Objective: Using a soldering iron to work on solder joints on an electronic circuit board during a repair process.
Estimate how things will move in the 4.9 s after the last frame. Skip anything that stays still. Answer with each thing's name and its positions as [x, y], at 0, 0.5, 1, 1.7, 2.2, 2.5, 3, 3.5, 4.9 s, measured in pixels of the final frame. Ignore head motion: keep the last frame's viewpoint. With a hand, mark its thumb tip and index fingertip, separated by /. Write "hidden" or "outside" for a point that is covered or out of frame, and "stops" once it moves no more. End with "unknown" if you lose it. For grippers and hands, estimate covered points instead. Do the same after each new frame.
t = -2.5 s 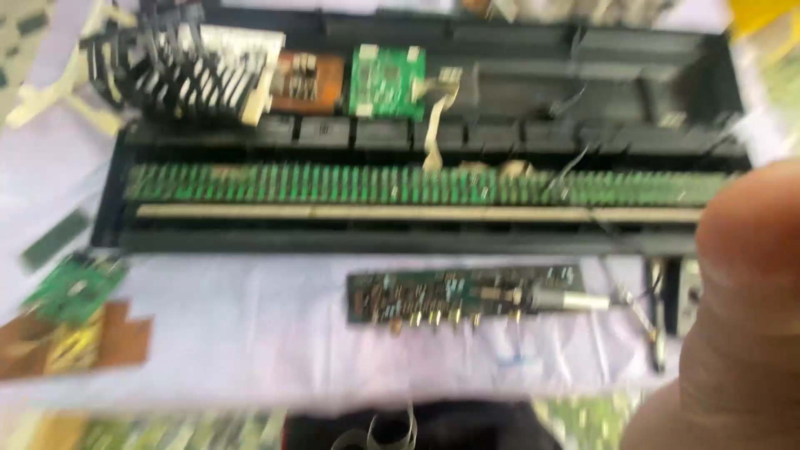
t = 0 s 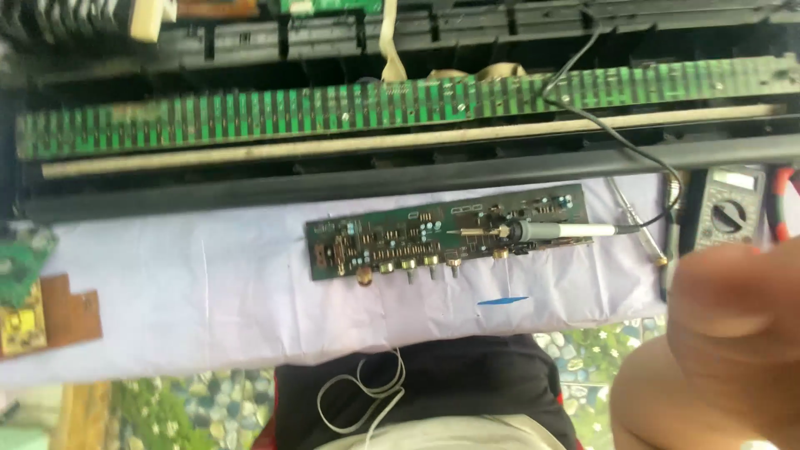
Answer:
soldering iron with white and grey handle: [556, 231] [556, 231] [556, 231] [675, 220] [792, 260] [739, 261] [609, 265] [388, 158] [409, 179]

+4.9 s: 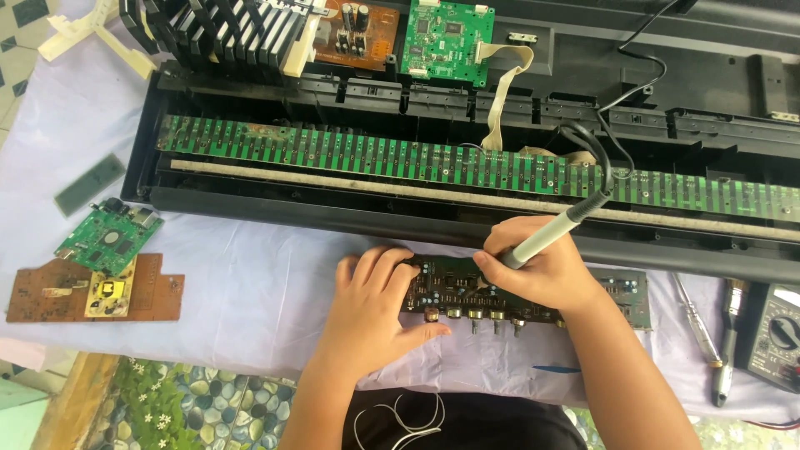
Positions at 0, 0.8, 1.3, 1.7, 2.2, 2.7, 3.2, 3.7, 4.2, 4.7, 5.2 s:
soldering iron with white and grey handle: [530, 246] [545, 238] [573, 229] [541, 241] [558, 235] [562, 234] [566, 232] [520, 271] [510, 282] [505, 283] [505, 289]
left hand: [449, 331]/[412, 276] [448, 329]/[413, 276] [448, 329]/[410, 251] [448, 327]/[414, 255] [448, 327]/[415, 256] [446, 328]/[414, 256] [447, 328]/[415, 256] [426, 335]/[401, 255] [401, 318]/[392, 255] stops
right hand: [476, 252]/[501, 272] [496, 246]/[525, 270] [511, 229]/[539, 259] [486, 239]/[498, 261] [502, 232]/[517, 259] [516, 225]/[538, 258] [520, 224]/[543, 256] [464, 289]/[462, 266] [451, 284]/[458, 279] [448, 282]/[458, 287] [446, 286]/[456, 289]

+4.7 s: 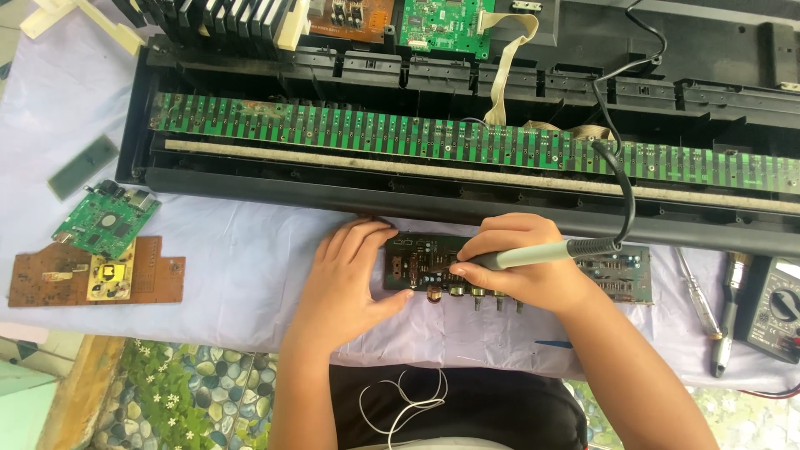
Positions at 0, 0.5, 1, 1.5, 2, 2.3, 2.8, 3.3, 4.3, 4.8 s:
soldering iron with white and grey handle: [512, 257] [512, 264] [518, 262] [512, 263] [502, 267] [499, 270] [500, 266] [499, 259] [454, 215] [469, 223]
right hand: [453, 259]/[463, 264] [451, 263]/[461, 265] [452, 256]/[462, 257] [448, 258]/[459, 257] [445, 274]/[454, 258] [444, 279]/[456, 262] [444, 274]/[453, 261] [444, 270]/[451, 258] [412, 215]/[450, 246] [427, 216]/[471, 246]

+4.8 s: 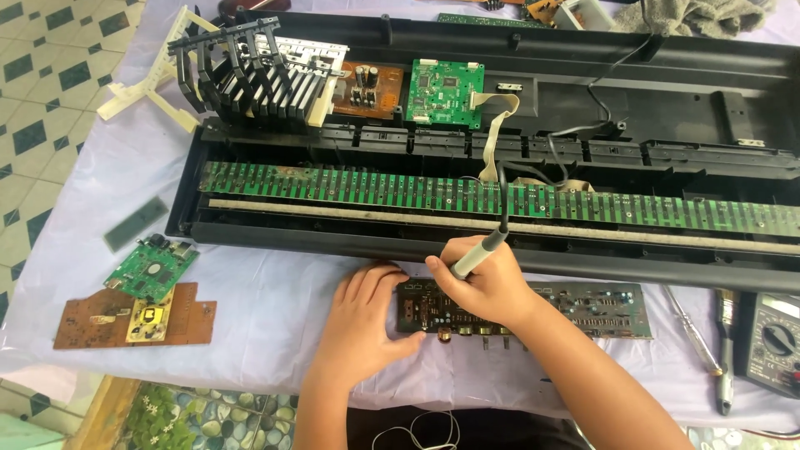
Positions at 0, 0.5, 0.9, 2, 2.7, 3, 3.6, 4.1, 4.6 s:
soldering iron with white and grey handle: [468, 262] [475, 263] [470, 266] [472, 273] [463, 274] [476, 269] [527, 241] [646, 260] outside
right hand: [431, 257]/[471, 283] [438, 255]/[473, 285] [434, 263]/[470, 290] [432, 269]/[464, 293] [425, 278]/[460, 300] [436, 267]/[461, 293] [478, 245]/[506, 279] [589, 263]/[602, 294] outside

